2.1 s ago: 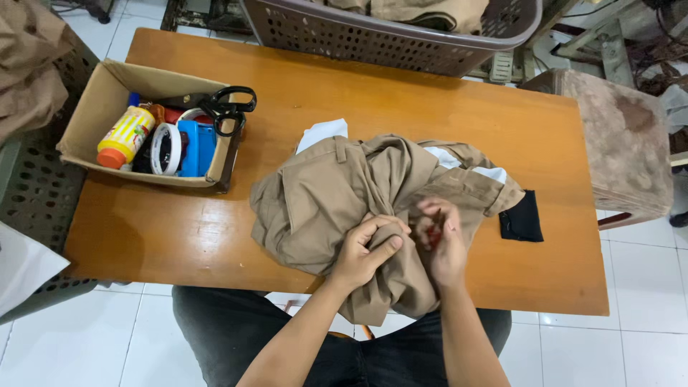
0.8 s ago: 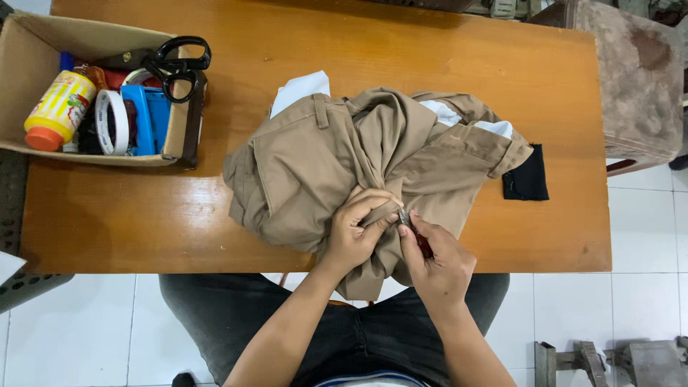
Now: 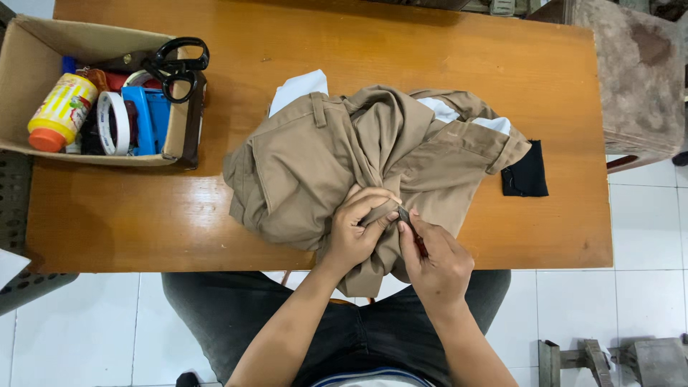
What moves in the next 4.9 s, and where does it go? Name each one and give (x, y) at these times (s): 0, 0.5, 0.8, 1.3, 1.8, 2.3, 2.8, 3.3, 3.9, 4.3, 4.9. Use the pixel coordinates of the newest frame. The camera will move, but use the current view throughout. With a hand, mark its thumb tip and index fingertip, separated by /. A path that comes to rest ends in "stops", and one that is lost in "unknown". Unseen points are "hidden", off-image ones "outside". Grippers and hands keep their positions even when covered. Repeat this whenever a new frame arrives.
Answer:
red thread snips: (414, 231) (430, 230) (430, 221) (422, 224) (433, 224) (438, 210) (431, 210) (424, 209) stops
left hand: (399, 208)/(400, 205) (397, 209)/(400, 204) (397, 208)/(399, 207) (399, 212)/(395, 209) (399, 211)/(391, 210) (399, 210)/(389, 210) (397, 208)/(393, 197) (394, 211)/(389, 196) stops
right hand: (404, 224)/(409, 219) (419, 222)/(426, 209) (404, 210)/(407, 194) (408, 218)/(410, 205) (412, 215)/(410, 204) (420, 203)/(412, 201) (420, 208)/(417, 192) (410, 209)/(404, 199) (405, 210)/(397, 203) stops

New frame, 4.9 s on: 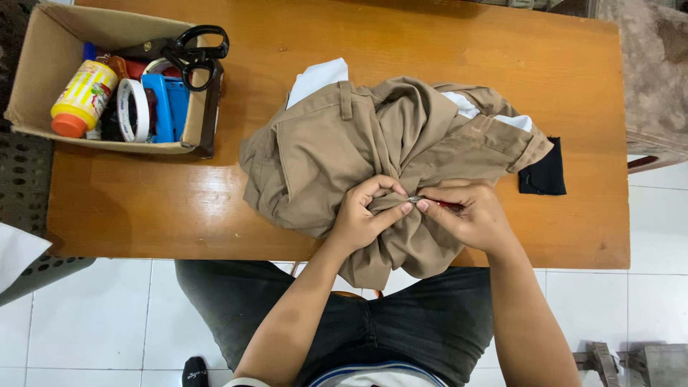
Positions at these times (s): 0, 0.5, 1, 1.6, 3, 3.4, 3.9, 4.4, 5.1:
khaki trousers: (392, 167) (392, 167) (392, 167) (394, 167) (397, 175) (396, 176) (398, 176) (392, 175) (398, 181)
red thread snips: (436, 202) (435, 202) (436, 203) (436, 205) (439, 239) (477, 218) (426, 252) (420, 234) (426, 288)
left hand: (409, 206)/(403, 195) (409, 208)/(403, 195) (409, 206)/(402, 195) (410, 205)/(405, 196) (378, 226)/(374, 208) (383, 225)/(371, 209) (378, 223)/(374, 212) (377, 224)/(371, 217) (396, 226)/(374, 207)
right hand: (420, 203)/(414, 195) (420, 201)/(413, 194) (419, 205)/(414, 195) (419, 205)/(412, 198) (405, 233)/(421, 200) (470, 196)/(467, 184) (379, 241)/(393, 225) (419, 229)/(408, 189) (431, 255)/(432, 269)

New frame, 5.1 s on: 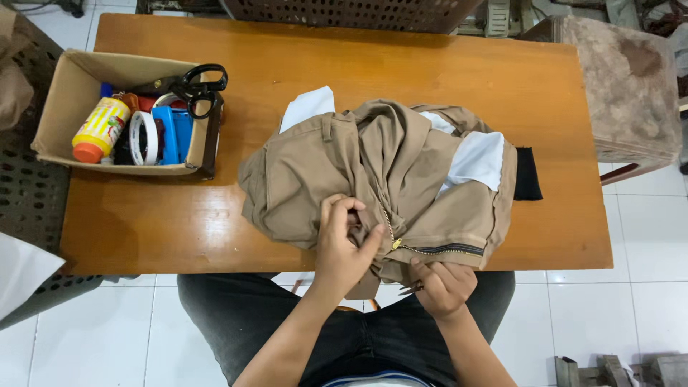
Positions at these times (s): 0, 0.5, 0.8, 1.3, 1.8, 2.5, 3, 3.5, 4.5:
red thread snips: (413, 287) (411, 289) (417, 285) (420, 290) (497, 260) (493, 250) (491, 241) (466, 247) (446, 240)
left hand: (380, 228)/(359, 212) (358, 231)/(341, 231) (361, 232)/(352, 235) (364, 231)/(362, 235) (395, 261)/(368, 236) (378, 251)/(358, 225) stops
right hand: (416, 256)/(417, 269) (414, 256)/(408, 264) (393, 259)/(394, 248) (403, 267)/(403, 266) (486, 233)/(465, 236) (463, 246)/(475, 230) (465, 232)/(480, 218) (442, 234)/(440, 222) (436, 237)/(429, 229)

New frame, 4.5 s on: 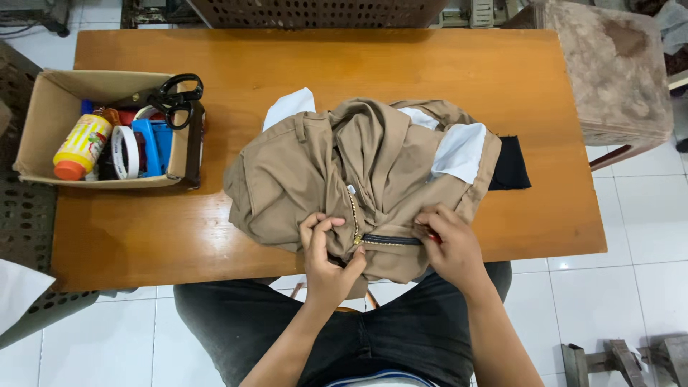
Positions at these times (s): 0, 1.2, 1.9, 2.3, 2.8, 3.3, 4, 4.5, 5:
red thread snips: (432, 234) (374, 275) (391, 282) (401, 269) (415, 263) (402, 302) (412, 279) (419, 265) (413, 261)
left hand: (359, 249)/(340, 225) (337, 252)/(306, 205) (366, 253)/(362, 251) (361, 253)/(366, 256) (346, 252)/(350, 254) (351, 254)/(352, 254) (391, 265)/(373, 246) (375, 247)/(375, 255) (366, 253)/(367, 259)
right hand: (422, 232)/(415, 225) (350, 272)/(358, 237) (380, 263)/(372, 271) (377, 260)/(381, 249) (385, 262)/(386, 248) (380, 280)/(389, 278) (401, 253)/(402, 263) (395, 256)/(389, 260) (392, 256)/(395, 258)

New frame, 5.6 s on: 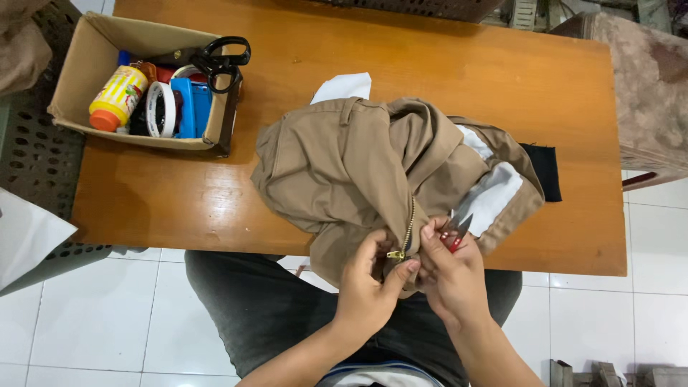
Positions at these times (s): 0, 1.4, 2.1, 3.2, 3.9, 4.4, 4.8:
red thread snips: (455, 236) (449, 274) (445, 267) (442, 271) (445, 271) (443, 272) (431, 261)
left hand: (416, 260)/(402, 239) (419, 265)/(418, 238) (417, 262)/(419, 236) (415, 261)/(418, 237) (416, 259)/(422, 240) (411, 262)/(415, 236) (413, 260)/(417, 236)
right hand: (426, 228)/(432, 232) (431, 271)/(438, 252) (425, 272)/(433, 252) (425, 270)/(432, 257) (425, 269)/(428, 255) (419, 269)/(429, 257) (424, 264)/(431, 253)

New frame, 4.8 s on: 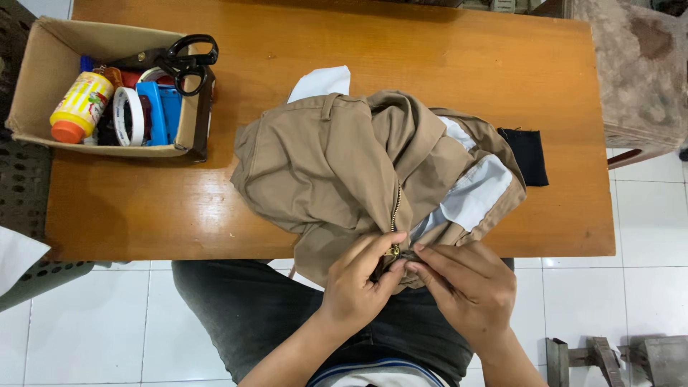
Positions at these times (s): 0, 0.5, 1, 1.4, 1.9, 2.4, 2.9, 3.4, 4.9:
red thread snips: (417, 259) (410, 257) (410, 256) (409, 257) (414, 259) (424, 262) (438, 276) (450, 255) (447, 261)
right hand: (410, 262)/(416, 250) (410, 260)/(413, 248) (409, 261)/(413, 250) (405, 261)/(409, 254) (407, 263)/(411, 254) (408, 270)/(410, 251) (397, 285)/(409, 255) (420, 254)/(429, 278) (447, 267)/(427, 253)

